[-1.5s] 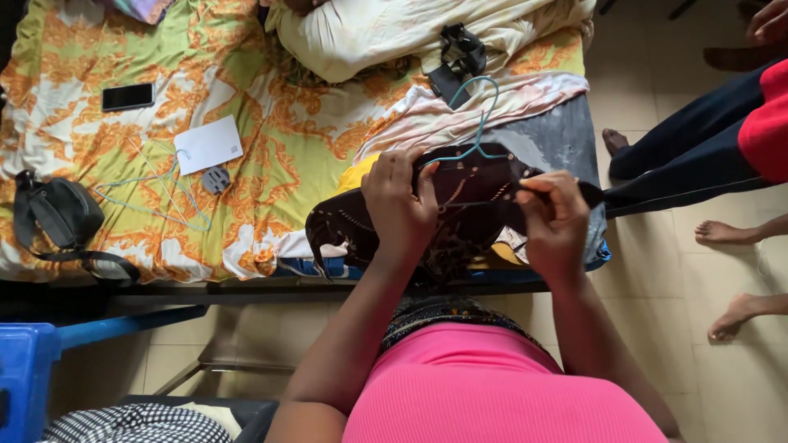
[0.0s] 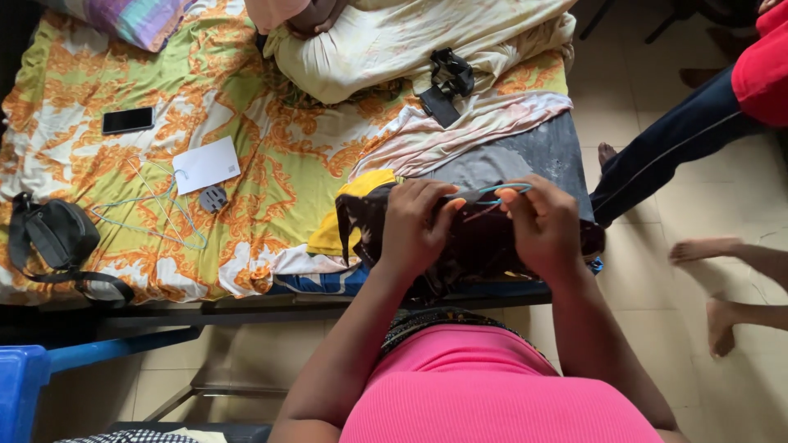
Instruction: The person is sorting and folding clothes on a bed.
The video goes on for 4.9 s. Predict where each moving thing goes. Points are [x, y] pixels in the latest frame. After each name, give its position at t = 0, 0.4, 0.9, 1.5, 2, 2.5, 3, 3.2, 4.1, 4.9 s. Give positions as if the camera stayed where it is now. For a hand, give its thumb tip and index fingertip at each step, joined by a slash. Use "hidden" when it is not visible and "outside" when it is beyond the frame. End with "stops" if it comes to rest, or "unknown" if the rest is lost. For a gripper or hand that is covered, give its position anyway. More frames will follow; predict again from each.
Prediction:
dark patterned sleeveless top: [470, 246] [476, 250] [472, 256] [472, 263] [469, 268] [478, 278] [482, 264] [491, 255] [507, 258] [494, 257]
light blue wire hanger: [485, 197] [487, 200] [477, 208] [473, 210] [473, 207] [475, 197] [486, 207] [492, 207] [516, 208] [508, 205]
left hand: [459, 201]/[454, 190] [460, 205]/[454, 201] [475, 225]/[475, 206] [471, 223]/[476, 213] [475, 228]/[480, 218] [480, 225]/[481, 218] [486, 223]/[488, 217] [496, 218]/[495, 210] [516, 223]/[518, 212] [500, 223]/[497, 222]
right hand: [504, 193]/[500, 192] [506, 192]/[509, 191] [482, 211]/[489, 205] [484, 205]/[490, 208] [486, 204]/[492, 211] [491, 194]/[499, 212] [504, 207]/[502, 213] [544, 235]/[529, 237] [519, 205]/[530, 208] [520, 200]/[517, 202]

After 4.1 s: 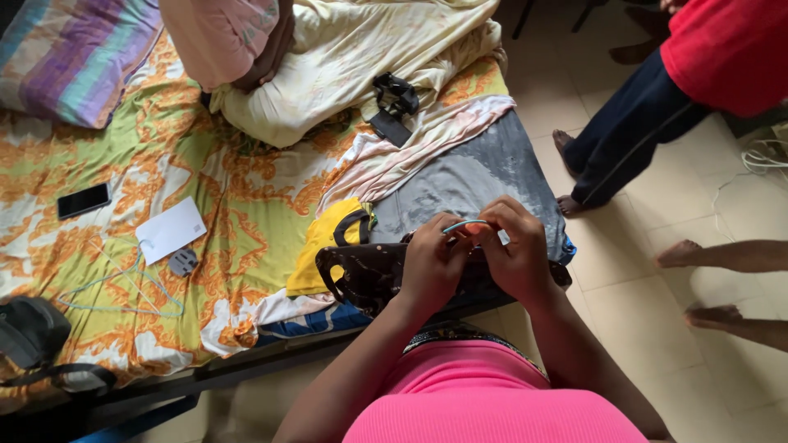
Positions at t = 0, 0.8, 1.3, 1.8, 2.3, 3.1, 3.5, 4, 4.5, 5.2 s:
dark patterned sleeveless top: [468, 278] [457, 278] [459, 285] [463, 284] [459, 282] [455, 281] [452, 281] stops
light blue wire hanger: [467, 228] [460, 224] [464, 226] [469, 226] [461, 226] [457, 225] [452, 225] stops
left hand: [471, 241]/[470, 230] [456, 244]/[452, 243] [455, 251]/[461, 242] [460, 251]/[463, 245] [453, 256]/[460, 246] [450, 250]/[454, 242] [444, 252]/[448, 243] [436, 251]/[443, 231] [450, 250]/[452, 241] [442, 245]/[445, 230]
right hand: [468, 225]/[479, 225] [471, 218]/[469, 218] [472, 237]/[467, 216] [471, 239]/[473, 220] [463, 242]/[458, 226] [461, 236]/[460, 218] [455, 234]/[453, 217] [463, 227]/[461, 208] [459, 232]/[454, 222] [457, 230]/[456, 219]

